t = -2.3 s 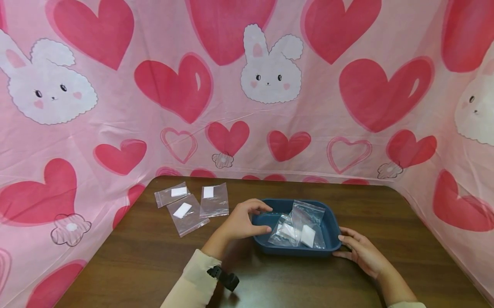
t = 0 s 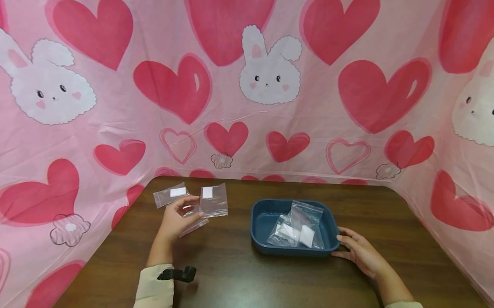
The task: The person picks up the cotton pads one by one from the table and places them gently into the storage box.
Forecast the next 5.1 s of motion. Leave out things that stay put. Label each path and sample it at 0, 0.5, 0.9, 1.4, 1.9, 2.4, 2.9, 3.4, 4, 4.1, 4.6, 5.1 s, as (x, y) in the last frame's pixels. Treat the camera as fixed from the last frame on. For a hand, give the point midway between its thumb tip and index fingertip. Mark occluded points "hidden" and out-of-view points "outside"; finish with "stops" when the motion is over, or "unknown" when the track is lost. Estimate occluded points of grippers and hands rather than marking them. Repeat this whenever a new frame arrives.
clear zip bag with white cotton pad: (189, 217) (189, 217) (189, 217) (186, 214) (185, 215) (185, 214) (187, 217) (190, 217) (197, 213) (198, 213) (205, 212) (210, 212)
left hand: (199, 208) (189, 212) (186, 216) (187, 222) (184, 220) (186, 228) (185, 229) (186, 227) (189, 221) (189, 220) (192, 217) (197, 212)

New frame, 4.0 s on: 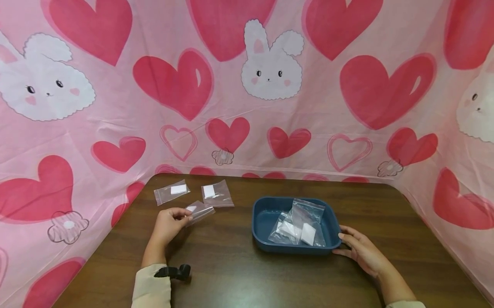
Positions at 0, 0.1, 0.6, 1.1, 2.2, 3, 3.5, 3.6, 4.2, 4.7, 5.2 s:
clear zip bag with white cotton pad: (198, 211) (199, 211) (205, 211) (210, 211) (225, 209) (235, 207) (241, 205) (243, 205) (260, 203) (272, 200) (282, 198)
left hand: (189, 219) (190, 218) (193, 215) (198, 210) (214, 207) (224, 204) (230, 203) (232, 202) (251, 198) (265, 193) (277, 188)

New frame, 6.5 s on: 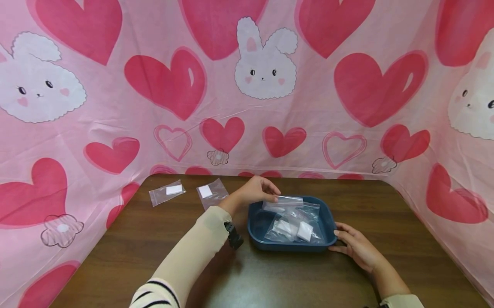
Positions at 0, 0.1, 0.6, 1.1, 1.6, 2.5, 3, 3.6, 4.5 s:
clear zip bag with white cotton pad: (282, 210) (282, 211) (281, 223) stops
left hand: (279, 199) (280, 200) (279, 212) (280, 207) (272, 204) (256, 202) (248, 201) (239, 203) (221, 203)

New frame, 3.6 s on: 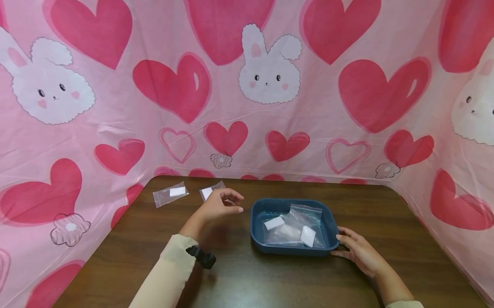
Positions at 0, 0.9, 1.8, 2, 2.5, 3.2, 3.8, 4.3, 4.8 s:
clear zip bag with white cotton pad: (211, 190) (211, 190) (211, 190) (211, 190) (217, 197) (219, 196) (219, 195) (221, 195) (223, 194)
left hand: (242, 205) (224, 205) (216, 204) (215, 204) (219, 206) (219, 212) (217, 210) stops

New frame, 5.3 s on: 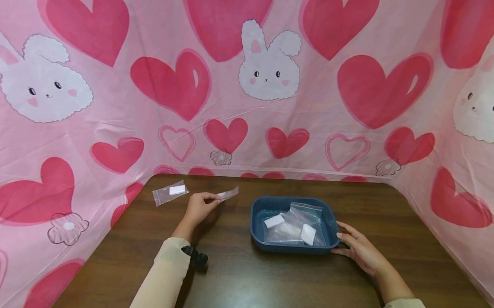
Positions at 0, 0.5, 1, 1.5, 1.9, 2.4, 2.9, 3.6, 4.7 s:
clear zip bag with white cotton pad: (227, 194) (231, 193) (233, 193) (236, 197) (237, 195) (240, 192) (244, 188) (253, 188) (272, 194)
left hand: (218, 202) (222, 198) (223, 195) (223, 193) (224, 191) (227, 187) (231, 183) (239, 182) (260, 187)

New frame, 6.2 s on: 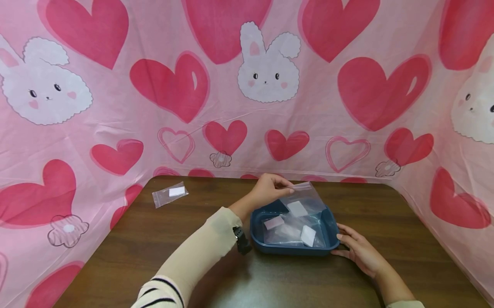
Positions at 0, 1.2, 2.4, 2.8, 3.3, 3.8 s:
clear zip bag with white cotton pad: (303, 200) (294, 203) (276, 225) stops
left hand: (295, 191) (282, 200) (272, 197) (270, 197) (263, 199) (255, 200)

